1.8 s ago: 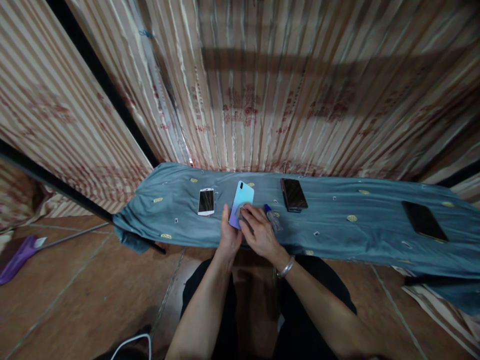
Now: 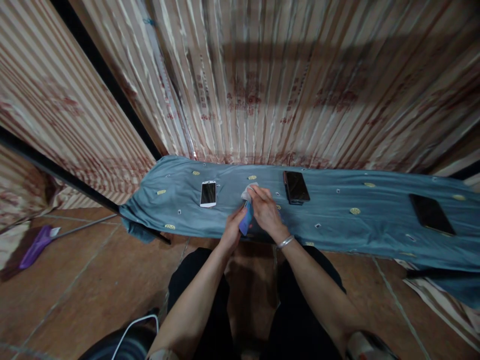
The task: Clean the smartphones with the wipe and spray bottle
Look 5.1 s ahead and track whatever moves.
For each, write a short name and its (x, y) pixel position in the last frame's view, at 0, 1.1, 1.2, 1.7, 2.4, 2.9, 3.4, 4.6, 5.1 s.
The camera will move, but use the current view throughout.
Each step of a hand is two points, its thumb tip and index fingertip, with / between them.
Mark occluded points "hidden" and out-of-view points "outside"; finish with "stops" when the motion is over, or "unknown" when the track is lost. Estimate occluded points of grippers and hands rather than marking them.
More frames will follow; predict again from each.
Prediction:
blue-purple gradient smartphone: (246, 215) (239, 205) (235, 202) (229, 200) (230, 200) (226, 205) hidden (249, 215) (248, 215)
small white wipe: (248, 192) (254, 192) (248, 202) (240, 217) (243, 214) (235, 217) (229, 216) (250, 191) (249, 192)
left hand: (245, 209)/(247, 207) (229, 206)/(232, 205) (227, 204)/(232, 203) (220, 201)/(231, 198) (220, 201)/(233, 197) (220, 203)/(233, 203) unknown
right hand: (254, 199)/(244, 188) (252, 195)/(249, 196) (246, 200)/(244, 202) (236, 216)/(235, 217) (247, 212)/(240, 211) (240, 221)/(231, 217) (235, 219)/(224, 218) (255, 197)/(247, 189) (255, 197)/(246, 190)

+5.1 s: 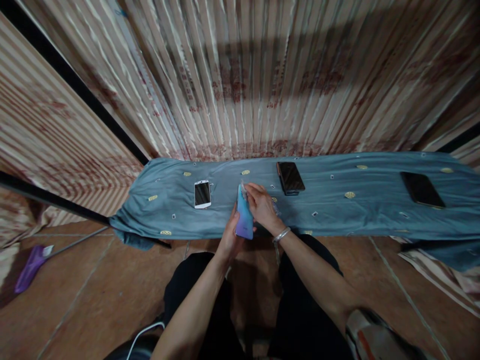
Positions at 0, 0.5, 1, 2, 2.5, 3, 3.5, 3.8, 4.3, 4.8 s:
blue-purple gradient smartphone: (244, 213) (239, 211) (244, 216) (243, 218) (242, 211) (239, 206) (223, 201) (217, 202) (226, 201) (235, 206)
small white wipe: (243, 189) (238, 193) (239, 190) (238, 196) (251, 191) (249, 194) (234, 223) (235, 229) (227, 224) (236, 202)
left hand: (239, 211)/(241, 200) (236, 208)/(238, 196) (234, 207)/(244, 199) (240, 212)/(242, 202) (239, 212)/(239, 202) (232, 208)/(233, 197) (215, 202)/(215, 194) (209, 201)/(214, 194) (217, 203)/(231, 201) (230, 205)/(235, 199)
right hand: (249, 194)/(239, 187) (245, 202)/(233, 195) (247, 199)/(235, 190) (246, 201)/(235, 193) (253, 192)/(246, 190) (246, 195)/(245, 198) (230, 219)/(229, 222) (237, 225)/(231, 229) (235, 230)/(221, 220) (241, 209)/(229, 199)

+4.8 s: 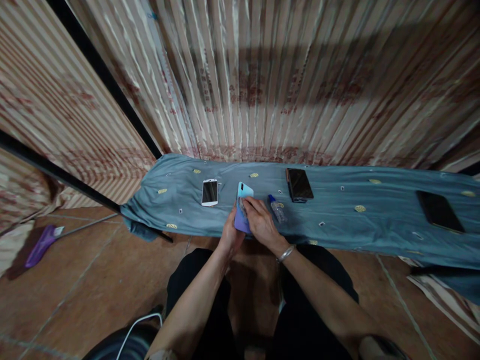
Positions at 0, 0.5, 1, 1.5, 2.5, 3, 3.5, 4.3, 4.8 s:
blue-purple gradient smartphone: (243, 207) (249, 212) (246, 211) (248, 212) (237, 202) (249, 207) (257, 215) (254, 210) (249, 205)
small white wipe: (244, 203) (255, 191) (256, 194) (250, 194) (244, 213) (256, 197) (258, 188) (266, 192) (258, 204)
left hand: (237, 205)/(243, 199) (243, 209)/(248, 199) (242, 208)/(247, 199) (246, 207)/(252, 198) (231, 199)/(233, 193) (245, 206)/(247, 196) (255, 210)/(257, 203) (250, 207)/(251, 199) (243, 204)/(246, 196)
right hand: (248, 211)/(238, 199) (259, 199)/(251, 190) (261, 200)/(252, 191) (254, 205)/(248, 192) (251, 223)/(240, 210) (259, 209)/(254, 194) (265, 199)/(258, 185) (264, 196)/(261, 195) (256, 205)/(256, 205)

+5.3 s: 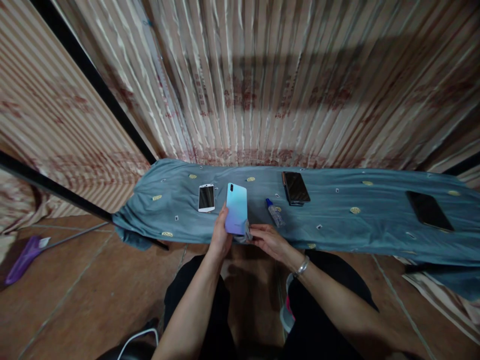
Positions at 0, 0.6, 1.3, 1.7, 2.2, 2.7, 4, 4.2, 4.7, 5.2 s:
blue-purple gradient smartphone: (236, 209) (241, 201) (234, 206) (248, 223) (248, 224) (249, 225) (244, 222) (239, 215) (231, 212) (234, 214)
small white wipe: (246, 233) (250, 221) (233, 229) (248, 206) (244, 206) (255, 202) (241, 209) (231, 220) (228, 231) (239, 223)
left hand: (228, 207)/(232, 201) (238, 209)/(226, 198) (228, 206)/(243, 210) (245, 212)/(254, 208) (247, 214)/(252, 211) (243, 218)/(255, 220) (236, 213)/(246, 209) (226, 212)/(244, 208) (219, 209)/(237, 206) (226, 208)/(240, 206)
right hand: (246, 230)/(243, 231) (249, 221)/(248, 225) (242, 239)/(232, 221) (254, 214)/(248, 197) (251, 216)/(240, 202) (257, 201)/(249, 195) (250, 222)/(239, 203) (243, 235)/(229, 217) (237, 247)/(221, 234) (247, 232)/(236, 215)

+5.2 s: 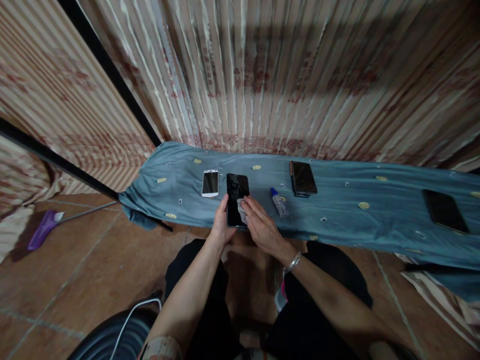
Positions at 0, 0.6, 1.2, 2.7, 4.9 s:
blue-purple gradient smartphone: (238, 200) (250, 209) (256, 214) hidden (243, 208)
small white wipe: (242, 209) (256, 192) (260, 192) (248, 223) (235, 205)
left hand: (229, 194)/(244, 193) (244, 202)/(256, 198) (253, 203)/(261, 205) unknown
right hand: (249, 218)/(240, 201) (259, 200)/(254, 182) (262, 192)/(255, 183) (245, 212)/(247, 224) (240, 217)/(228, 206)

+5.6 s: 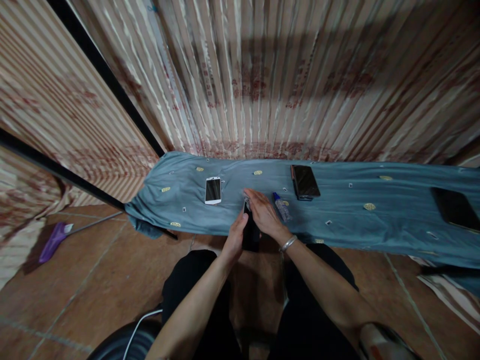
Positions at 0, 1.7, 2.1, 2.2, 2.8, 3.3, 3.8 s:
blue-purple gradient smartphone: (251, 225) (232, 209) (246, 215) (251, 219) (255, 224) (248, 223) (241, 213)
small white wipe: (247, 204) (249, 240) (258, 214) (257, 212) (258, 203) (247, 205) (234, 226)
left hand: (249, 211)/(253, 207) (221, 202)/(234, 199) (238, 207)/(246, 204) (243, 209)/(251, 206) (243, 211)/(262, 212) (238, 208)/(255, 205) (225, 206)/(244, 207)
right hand: (251, 202)/(242, 191) (248, 232)/(251, 244) (264, 215)/(254, 206) (263, 213)/(253, 203) (261, 203)/(255, 197) (253, 212)/(242, 202) (242, 231)/(228, 225)

